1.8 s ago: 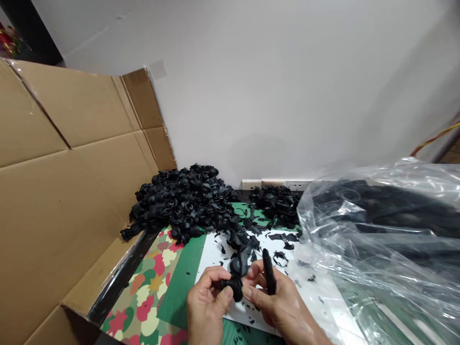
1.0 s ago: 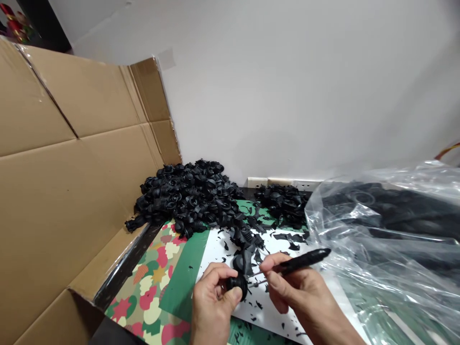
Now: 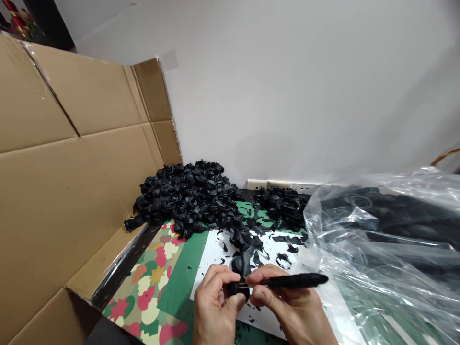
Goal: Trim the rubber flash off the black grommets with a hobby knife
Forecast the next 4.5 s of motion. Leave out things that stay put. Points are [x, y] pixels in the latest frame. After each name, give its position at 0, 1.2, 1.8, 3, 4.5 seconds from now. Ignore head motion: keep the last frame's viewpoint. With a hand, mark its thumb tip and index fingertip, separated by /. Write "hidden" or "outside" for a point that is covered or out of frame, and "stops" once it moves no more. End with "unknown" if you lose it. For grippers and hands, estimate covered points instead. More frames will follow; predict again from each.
black-handled trimming tool: [287, 281] [283, 276] [280, 270] [274, 271] [268, 274]
black ribbed rubber grommet: [237, 289] [235, 288] [233, 283] [234, 284] [236, 276]
left hand: [244, 291]/[243, 283] [240, 289]/[240, 283] [235, 283]/[237, 279] [236, 285]/[241, 283] [229, 257]/[237, 285]
right hand: [252, 283]/[252, 281] [252, 279]/[248, 279] [255, 277]/[251, 286] [256, 278]/[251, 289] [246, 280]/[242, 291]

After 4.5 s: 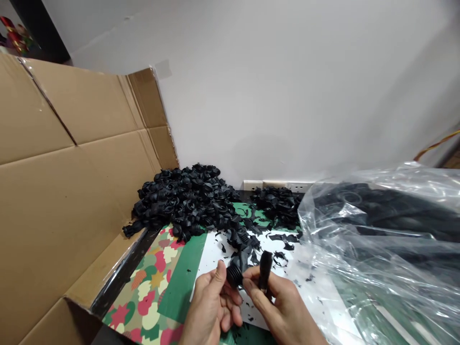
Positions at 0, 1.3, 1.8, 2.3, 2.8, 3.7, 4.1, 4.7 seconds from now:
black-handled trimming tool: [264, 272] [265, 267] [264, 267] [261, 267] [264, 264] [284, 269] [282, 272] [314, 279]
black ribbed rubber grommet: [234, 276] [237, 279] [232, 281] [232, 278] [238, 281] [232, 281] [233, 282] [237, 286]
left hand: [227, 258]/[235, 285] [248, 289]/[235, 268] [237, 286]/[233, 274] [236, 282]/[234, 274] [241, 283]/[243, 275] [238, 285]/[239, 276] [238, 285]/[240, 276] [243, 295]/[244, 283]
right hand: [244, 279]/[240, 291] [241, 274]/[244, 286] [241, 273]/[247, 293] [241, 269]/[249, 293] [246, 264]/[257, 290] [256, 270]/[252, 267] [254, 276]/[251, 274] [269, 262]/[267, 262]

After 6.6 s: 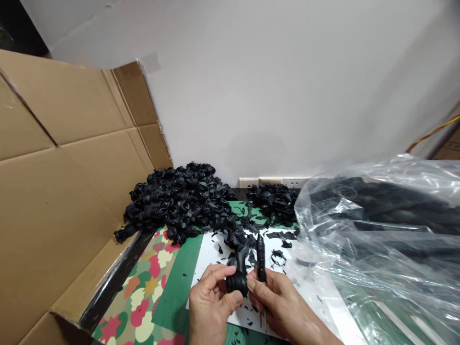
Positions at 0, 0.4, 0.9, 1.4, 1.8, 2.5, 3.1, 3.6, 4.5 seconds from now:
black-handled trimming tool: [261, 265] [261, 264] [260, 265] [258, 265] [258, 265] [251, 267] [272, 278] [293, 310] [305, 320]
black ribbed rubber grommet: [236, 284] [237, 283] [236, 284] [236, 285] [237, 284] [233, 286] [244, 291] [257, 322] [264, 333]
left hand: [242, 292]/[234, 271] [243, 292]/[234, 270] [244, 288]/[233, 270] [236, 282]/[232, 270] [237, 284]/[232, 270] [231, 284]/[228, 274] [239, 292]/[237, 296] [248, 319]/[254, 334] [244, 319]/[247, 334]
right hand: [242, 273]/[248, 290] [242, 272]/[249, 291] [240, 272]/[246, 290] [237, 271]/[245, 292] [238, 270]/[248, 295] [231, 272]/[241, 297] [249, 285]/[253, 299] [267, 322]/[266, 336] [284, 336]/outside

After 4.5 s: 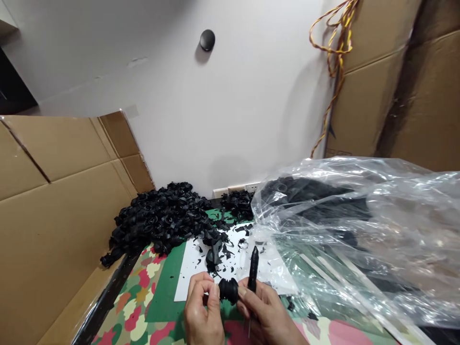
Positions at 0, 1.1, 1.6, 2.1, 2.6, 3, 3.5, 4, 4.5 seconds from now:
black-handled trimming tool: [252, 274] hidden hidden [221, 250] [216, 254] [225, 245] [209, 233] [234, 209] [233, 236]
black ribbed rubber grommet: hidden hidden hidden [209, 264] [210, 258] [211, 253] [209, 257] [206, 261] [204, 250]
clump of black rubber flash and grommets: [213, 248] [213, 248] [219, 244] [216, 250] [215, 247] [212, 244] [207, 239] [211, 256] [208, 251]
left hand: [214, 282]/[219, 296] [327, 235]/[332, 227] [218, 257]/[227, 254] unknown

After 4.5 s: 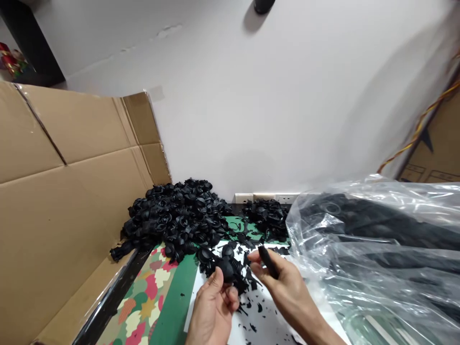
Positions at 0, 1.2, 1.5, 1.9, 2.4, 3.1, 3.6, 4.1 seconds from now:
black-handled trimming tool: [268, 263] [242, 256] [234, 259] [262, 231] [269, 260] [262, 273] [249, 286] [253, 276]
black ribbed rubber grommet: [226, 272] [228, 268] [226, 276] [230, 291] [227, 278] [241, 268] [234, 279] [234, 274]
clump of black rubber flash and grommets: [226, 265] [225, 256] [220, 260] [223, 269] [233, 267] [254, 293] [247, 295] [247, 300]
left hand: [224, 264]/[225, 274] [236, 264]/[226, 262] [231, 268]/[222, 267] [235, 290]/[228, 284] [224, 270]/[224, 270] [234, 251]/[247, 260] [238, 262]/[240, 267] [235, 261]/[237, 260]
right hand: [253, 261]/[248, 259] [240, 261]/[243, 266] [236, 265]/[235, 269] [257, 231]/[261, 241] [254, 257]/[258, 268] [255, 270]/[252, 276] [253, 284]/[245, 286] [251, 278]/[250, 282]

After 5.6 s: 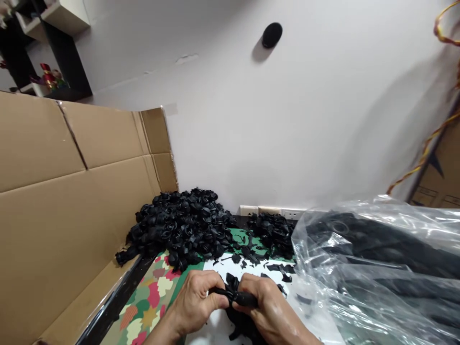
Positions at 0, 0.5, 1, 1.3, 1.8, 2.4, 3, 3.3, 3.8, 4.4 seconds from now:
black-handled trimming tool: [245, 299] [269, 241] [277, 272] [289, 277] [273, 305] [271, 299] [270, 301] [284, 291] [296, 298] [295, 296]
black ribbed rubber grommet: [219, 291] [196, 276] [220, 292] [227, 300] [242, 305] [243, 302] [240, 302] [230, 297] [229, 297] [233, 301]
clump of black rubber flash and grommets: [244, 317] [257, 282] [260, 279] [262, 274] [270, 268] stops
left hand: [223, 297]/[224, 303] [204, 279]/[199, 280] [231, 300]/[223, 297] [230, 298]/[232, 305] [236, 292]/[240, 296] [248, 313]/[239, 291] [245, 302]/[239, 290] [230, 294]/[233, 290] [226, 297]/[230, 290] [231, 303]/[235, 294]
right hand: [242, 302]/[254, 309] [256, 235]/[254, 240] [262, 265]/[260, 267] [267, 271]/[263, 271] [252, 302]/[257, 316] [251, 296]/[258, 314] [251, 289]/[257, 311] [261, 278]/[257, 298] [289, 285]/[260, 305] [261, 286]/[268, 319]

